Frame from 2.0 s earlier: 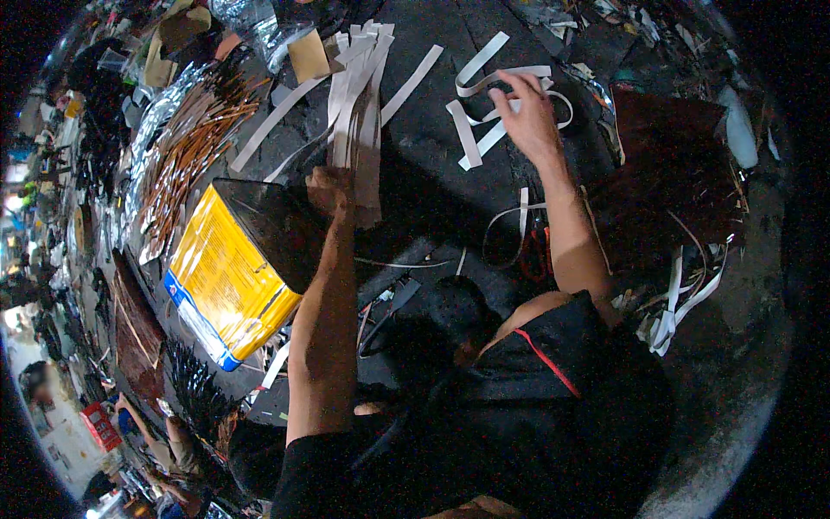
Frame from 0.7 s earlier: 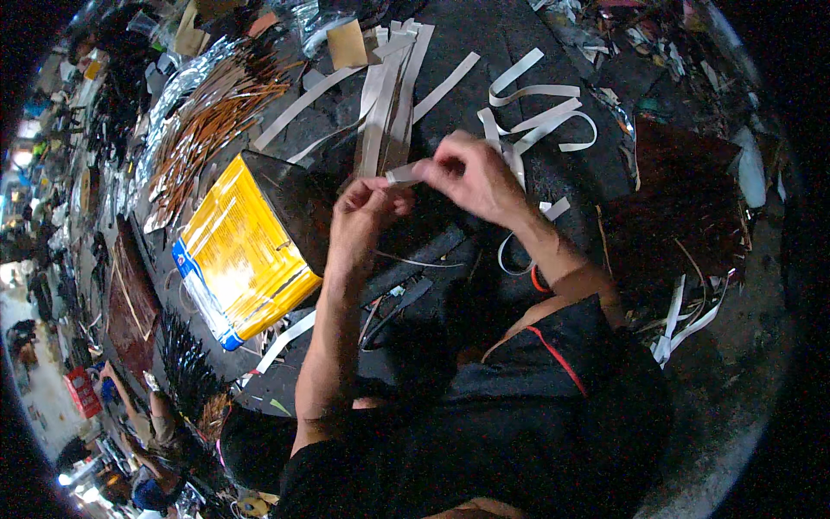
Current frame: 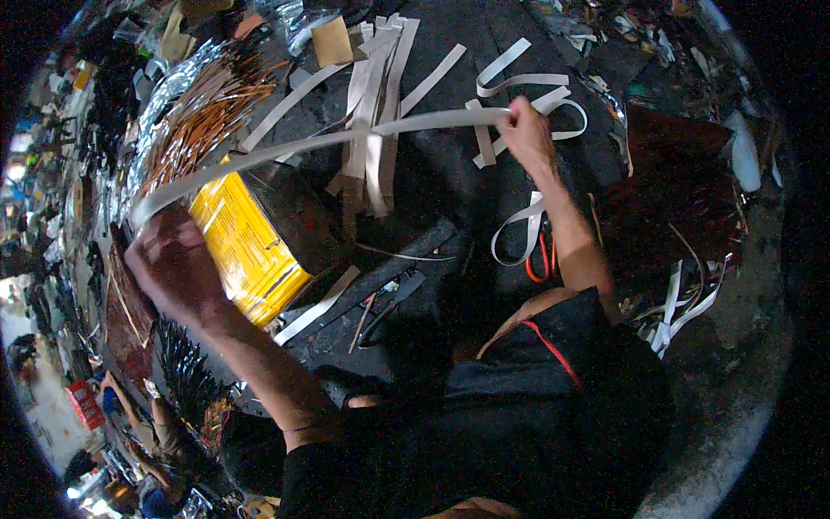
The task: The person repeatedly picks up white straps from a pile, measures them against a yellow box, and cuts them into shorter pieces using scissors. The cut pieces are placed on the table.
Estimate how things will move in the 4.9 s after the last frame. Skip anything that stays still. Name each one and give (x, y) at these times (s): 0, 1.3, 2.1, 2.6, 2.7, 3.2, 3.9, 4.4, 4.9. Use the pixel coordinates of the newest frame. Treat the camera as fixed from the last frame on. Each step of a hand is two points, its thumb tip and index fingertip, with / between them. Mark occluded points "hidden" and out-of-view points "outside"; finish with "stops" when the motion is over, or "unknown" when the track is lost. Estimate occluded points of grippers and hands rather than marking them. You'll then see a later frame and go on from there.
white strap: (373, 130) (525, 118) hidden hidden hidden hidden hidden hidden hidden
white strap: hidden hidden (378, 126) (390, 163) (418, 124) (438, 144) (439, 136) (411, 154) (381, 147)
left hand: (146, 241)/(150, 232) (393, 79)/(386, 70) (387, 158)/(378, 156) (392, 184)/(382, 182) (417, 205)/(402, 200) (352, 154)/(371, 150) (393, 178)/(389, 164) (404, 184)/(402, 164) (97, 294)/(92, 285)
right hand: (500, 116)/(512, 113) (531, 144)/(535, 153) (397, 153)/(408, 168) (419, 178)/(416, 189) (427, 151)/(417, 167) (455, 125)/(452, 127) (405, 180)/(424, 165) (419, 183)/(426, 176) (550, 134)/(557, 131)

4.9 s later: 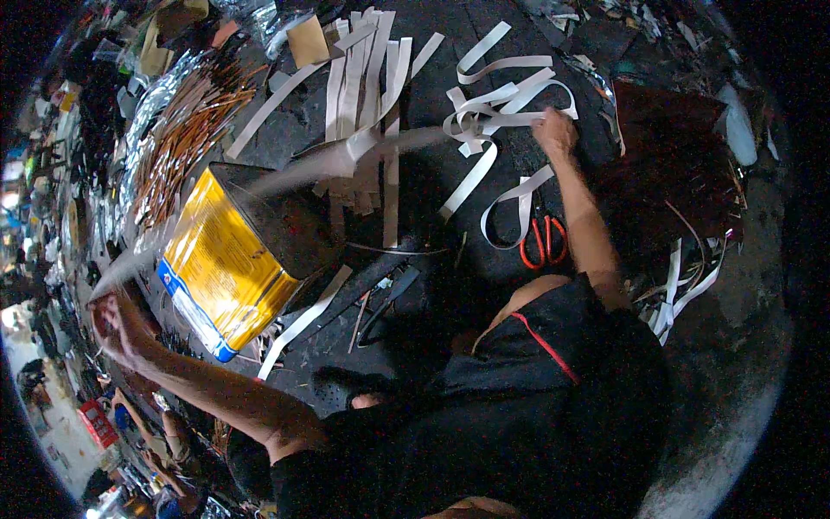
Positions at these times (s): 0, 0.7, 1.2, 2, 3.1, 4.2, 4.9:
white strap: (363, 145) (581, 131) hidden hidden hidden hidden hidden
white strap: (381, 117) (397, 112) (405, 110) (405, 145) (358, 127) hidden hidden
white strap: (392, 156) (392, 156) (392, 156) (392, 156) (392, 156) (397, 131) (381, 138)
left hand: (98, 312)/(92, 304) outside (394, 138)/(389, 131) (344, 177)/(353, 178) (124, 229)/(137, 215) (411, 197)/(412, 187) (313, 147)/(322, 143)
right hand: (538, 119)/(545, 116) (630, 78)/(638, 82) (429, 125)/(425, 140) (416, 141)/(423, 138) (503, 107)/(513, 106) (410, 111)/(415, 105) (437, 139)/(433, 136)

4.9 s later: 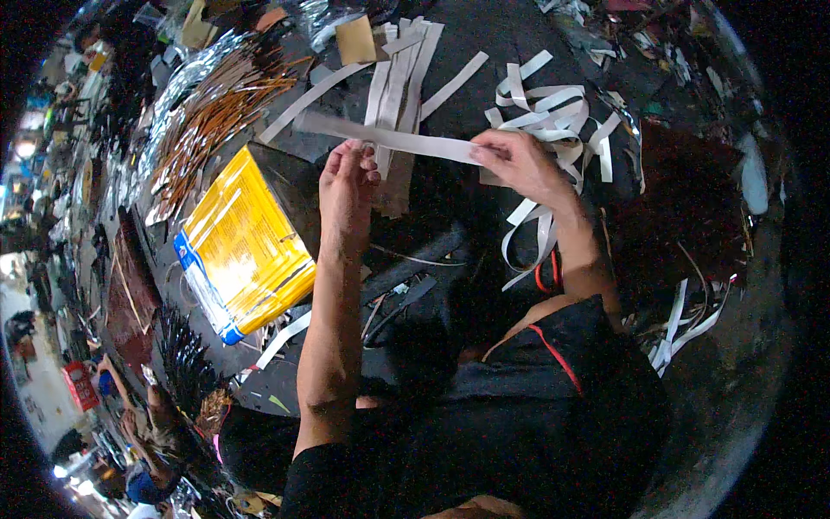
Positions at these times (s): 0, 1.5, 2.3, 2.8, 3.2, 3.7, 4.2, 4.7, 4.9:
white strap: (421, 145) (446, 136) (411, 133) (417, 142) (389, 134) (558, 98) hidden hidden hidden
white strap: hidden hidden hidden hidden hidden hidden (374, 112) (412, 105) (453, 198)
left hand: (354, 144)/(363, 141) (390, 188)/(396, 184) (414, 188)/(409, 187) (416, 189)/(412, 191) (99, 279)/(98, 262) (298, 77)/(287, 37) (373, 138)/(360, 136) (414, 125)/(415, 130) (449, 253)/(450, 243)
right hand: (475, 154)/(471, 150) (413, 188)/(415, 178) (424, 185)/(423, 178) (425, 181)/(430, 176) (549, 119)/(556, 121) (601, 101)/(601, 96) (610, 92)/(614, 79) (455, 152)/(450, 160) (460, 112)/(433, 127)

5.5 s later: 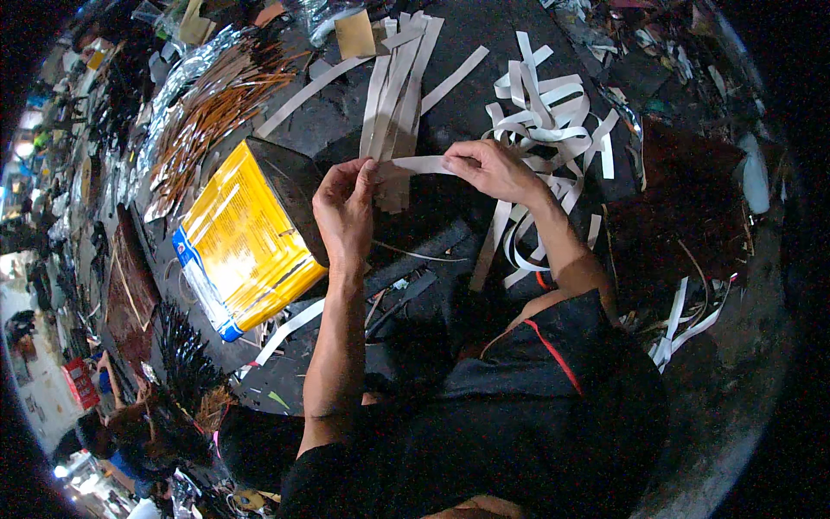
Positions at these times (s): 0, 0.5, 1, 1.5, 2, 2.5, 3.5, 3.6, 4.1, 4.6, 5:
white strap: (434, 165) (493, 123) (475, 142) (471, 136) (469, 133) (360, 153) hidden hidden hidden hidden hidden
white strap: hidden hidden hidden hidden hidden hidden (395, 131) (395, 125) (419, 136) (420, 136) (431, 127)
left hand: (372, 162)/(372, 164) (449, 228)/(448, 212) (396, 194)/(405, 194) (402, 197)/(407, 196) (409, 188)/(412, 189) (82, 278)/(81, 272) (390, 177)/(379, 177) (386, 170)/(378, 170) (419, 193)/(419, 164) (422, 179)/(416, 175) (286, 149)/(281, 153)
right hand: (448, 161)/(449, 163) (514, 65)/(500, 65) (422, 195)/(422, 184) (415, 191)/(425, 181) (430, 178)/(436, 175) (566, 137)/(575, 137) (546, 116)/(547, 103) (487, 138)/(482, 131) (433, 165)/(430, 161) (431, 176)/(434, 174) (513, 121)/(522, 121)

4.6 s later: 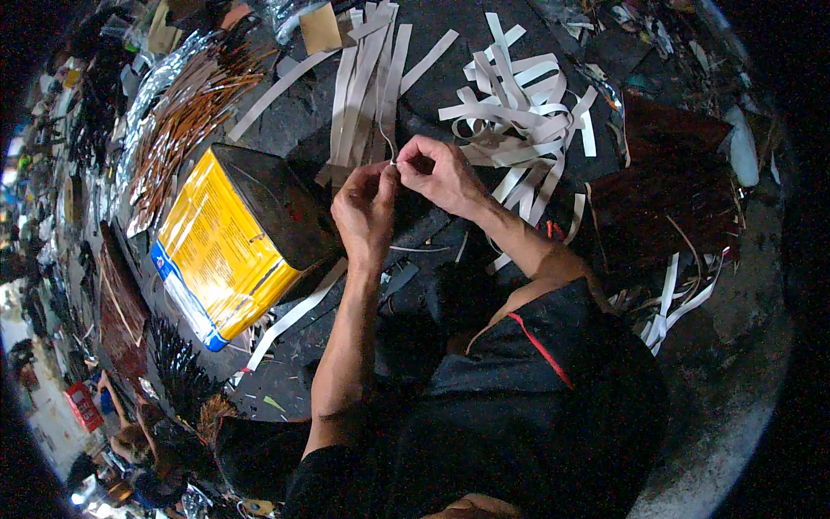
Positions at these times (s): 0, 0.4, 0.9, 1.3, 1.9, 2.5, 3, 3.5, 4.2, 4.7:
white strap: (384, 127) (394, 116) (352, 110) (566, 87) hidden hidden hidden hidden hidden hidden
white strap: hidden hidden hidden hidden (344, 123) (345, 111) (437, 118) (427, 125) (394, 122) (550, 73)
left hand: (389, 171)/(384, 167) (244, 156)/(240, 161) (53, 252)/(48, 256) (181, 43)/(187, 31) (340, 161)/(330, 161) (343, 149)/(337, 146) (393, 182)/(398, 181) (403, 181)/(403, 182) (83, 290)/(85, 279) (305, 77)/(307, 65)
right hand: (399, 167)/(402, 164) (483, 102)/(492, 102) (569, 113)/(580, 119) (591, 91)/(592, 89) (576, 81)/(582, 67) (445, 135)/(442, 124) (427, 132)/(415, 137) (413, 179)/(421, 168) (558, 115)/(565, 117) (590, 83)/(594, 77)

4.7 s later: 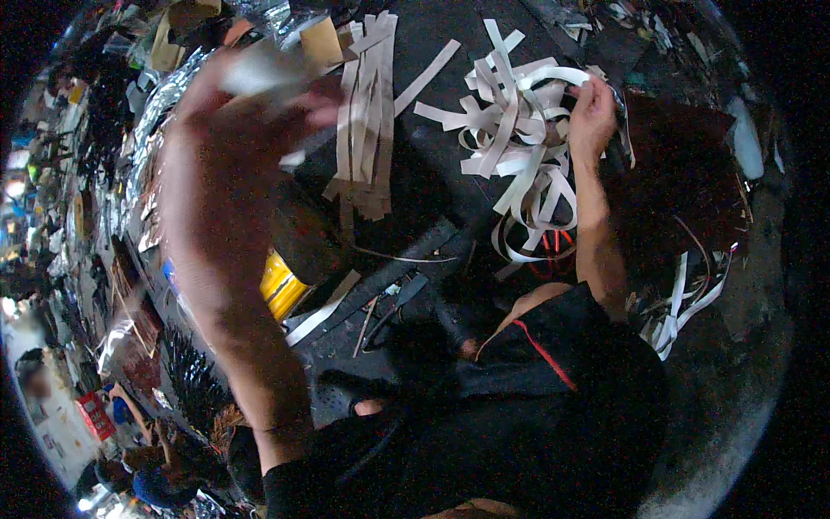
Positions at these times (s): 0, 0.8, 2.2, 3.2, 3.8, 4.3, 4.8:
long white strap: (274, 107) (274, 107) (337, 122) (310, 130) (343, 181) (308, 204) (544, 43)
left hand: (290, 110)/(293, 96) (395, 255)/(395, 251) (367, 192)/(371, 178) (361, 198)/(362, 195) (325, 195)/(325, 196) (102, 358)/(104, 355) (92, 173)/(167, 42)
right hand: (585, 83)/(588, 76) (365, 65)/(362, 48) (381, 171)/(376, 171) (374, 192)/(379, 188) (403, 141)/(399, 141) (566, 94)/(571, 94) (599, 61)/(602, 51)

